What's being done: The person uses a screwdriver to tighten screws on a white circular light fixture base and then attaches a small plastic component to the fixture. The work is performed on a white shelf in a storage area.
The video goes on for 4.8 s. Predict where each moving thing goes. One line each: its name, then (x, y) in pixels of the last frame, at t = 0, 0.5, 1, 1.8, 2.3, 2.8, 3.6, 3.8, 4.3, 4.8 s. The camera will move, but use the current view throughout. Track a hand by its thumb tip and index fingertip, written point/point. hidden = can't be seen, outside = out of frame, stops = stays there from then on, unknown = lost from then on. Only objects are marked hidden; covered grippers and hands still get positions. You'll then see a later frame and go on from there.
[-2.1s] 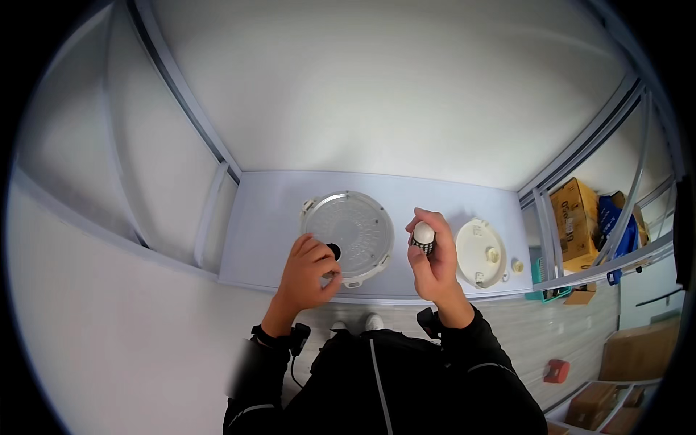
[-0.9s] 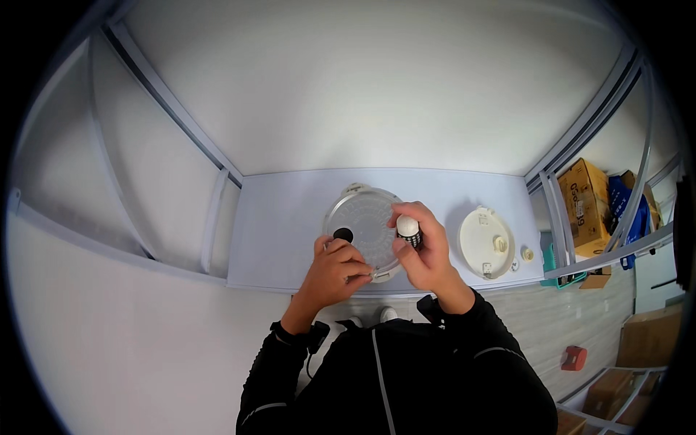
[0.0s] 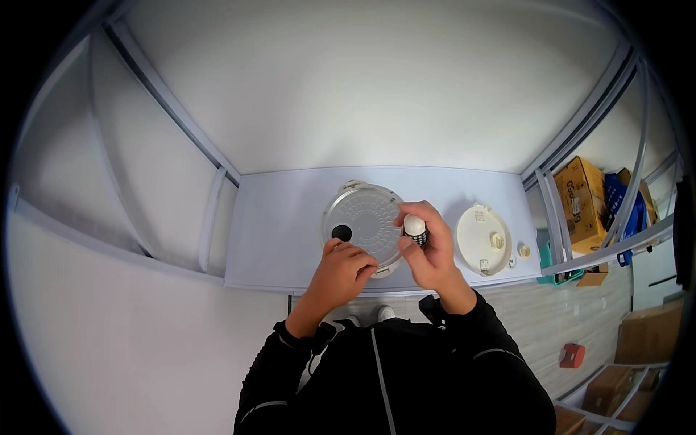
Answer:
red, black and white screwdriver: (414, 231) (417, 231) (420, 233) (417, 231) (416, 232) (415, 233) (408, 243) (406, 246) (396, 250) (381, 256)
right hand: (404, 239)/(400, 207) (407, 241)/(403, 207) (409, 242)/(406, 208) (408, 239)/(405, 207) (407, 240)/(404, 208) (406, 242)/(403, 211) (405, 253)/(413, 212) (404, 260)/(415, 217) (391, 265)/(400, 221) (379, 270)/(373, 228)

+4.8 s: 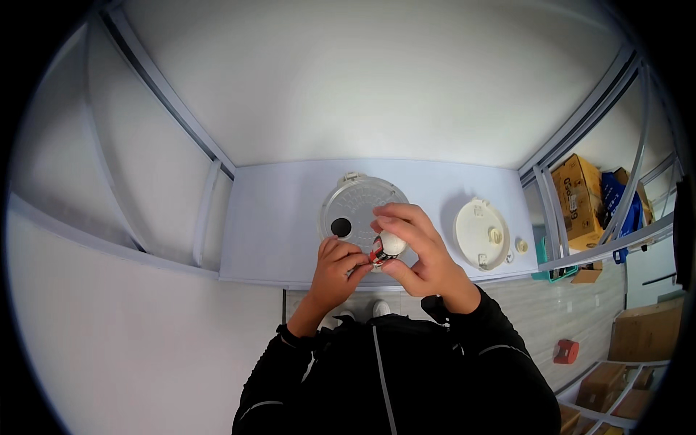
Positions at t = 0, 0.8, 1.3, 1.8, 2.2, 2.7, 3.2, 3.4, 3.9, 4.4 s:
right hand: (382, 263)/(377, 220) (382, 259)/(371, 224) (376, 260)/(368, 225) (369, 268)/(366, 229) (377, 258)/(376, 222) (362, 266)/(371, 211) (363, 268)/(363, 220) (372, 267)/(365, 224) (371, 260)/(372, 221) (372, 263)/(368, 230)

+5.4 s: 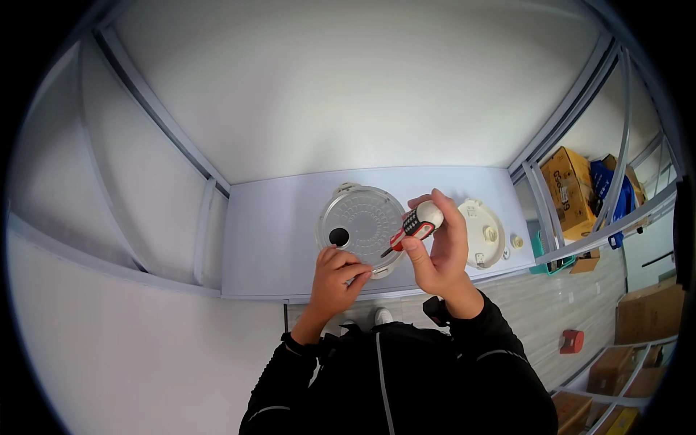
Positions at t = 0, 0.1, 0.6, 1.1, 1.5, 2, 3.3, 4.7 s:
red, black and white screwdriver: (413, 227) (421, 224) (425, 221) (413, 221) (413, 215) (408, 209) (421, 214) (421, 228)
round metal fixture plate with white rim: (362, 229) (361, 230) (340, 229) (341, 227) (342, 227) (356, 225) stops
left hand: (368, 275)/(367, 272) (362, 274)/(361, 272) (321, 258)/(322, 257) (363, 256)/(356, 250) (365, 257)/(360, 255) (361, 258)/(359, 258) (371, 265)/(378, 257) (373, 266)/(375, 255)
right hand: (401, 241)/(429, 190) (410, 238)/(439, 186) (417, 233)/(445, 182) (402, 236)/(426, 184) (401, 230)/(423, 180) (397, 224)/(417, 178) (409, 227)/(428, 183) (407, 249)/(431, 197)

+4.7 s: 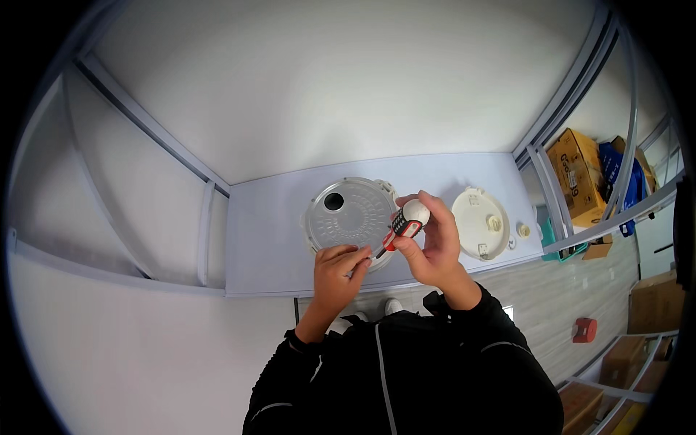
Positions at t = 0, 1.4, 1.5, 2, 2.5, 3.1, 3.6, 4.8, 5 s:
red, black and white screwdriver: (405, 225) (382, 235) (382, 235) (375, 243) (372, 239) (377, 245) (379, 248) (382, 229) (382, 240)
right hand: (391, 247)/(414, 192) (374, 254)/(381, 203) (375, 254)/(381, 203) (364, 262)/(363, 226) (366, 259)/(361, 220) (373, 255)/(364, 230) (370, 262)/(364, 230) (376, 247)/(379, 202) (368, 256)/(379, 214)

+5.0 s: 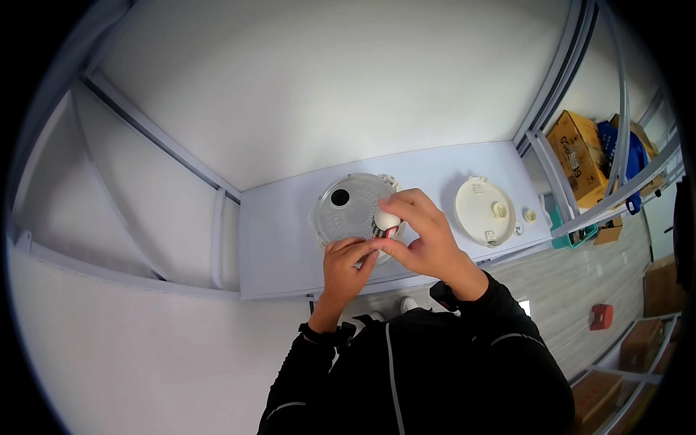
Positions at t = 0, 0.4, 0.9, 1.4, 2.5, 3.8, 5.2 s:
red, black and white screwdriver: (385, 225) (390, 225) (374, 230) (373, 220) (375, 229) (368, 232) (365, 234)
right hand: (373, 243)/(379, 200) (369, 244)/(390, 205) (363, 250)/(359, 200) (367, 241)/(360, 195) (358, 247)/(353, 200) (361, 250)/(355, 208) (360, 252)/(353, 221)

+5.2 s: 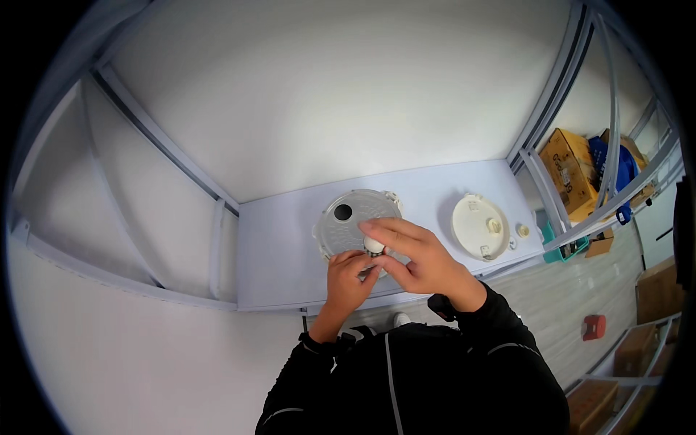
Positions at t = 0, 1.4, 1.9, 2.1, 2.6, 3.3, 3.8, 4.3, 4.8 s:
red, black and white screwdriver: (374, 246) (423, 219) (424, 211) (423, 207) (426, 206) (429, 206) (430, 208) (420, 227) (410, 233)
right hand: (368, 264)/(364, 233) (410, 228)/(430, 198) (412, 219)/(431, 192) (411, 216)/(429, 189) (411, 218)/(429, 188) (413, 218)/(431, 189) (414, 219)/(434, 191) (411, 242)/(422, 209) (399, 253)/(408, 216)

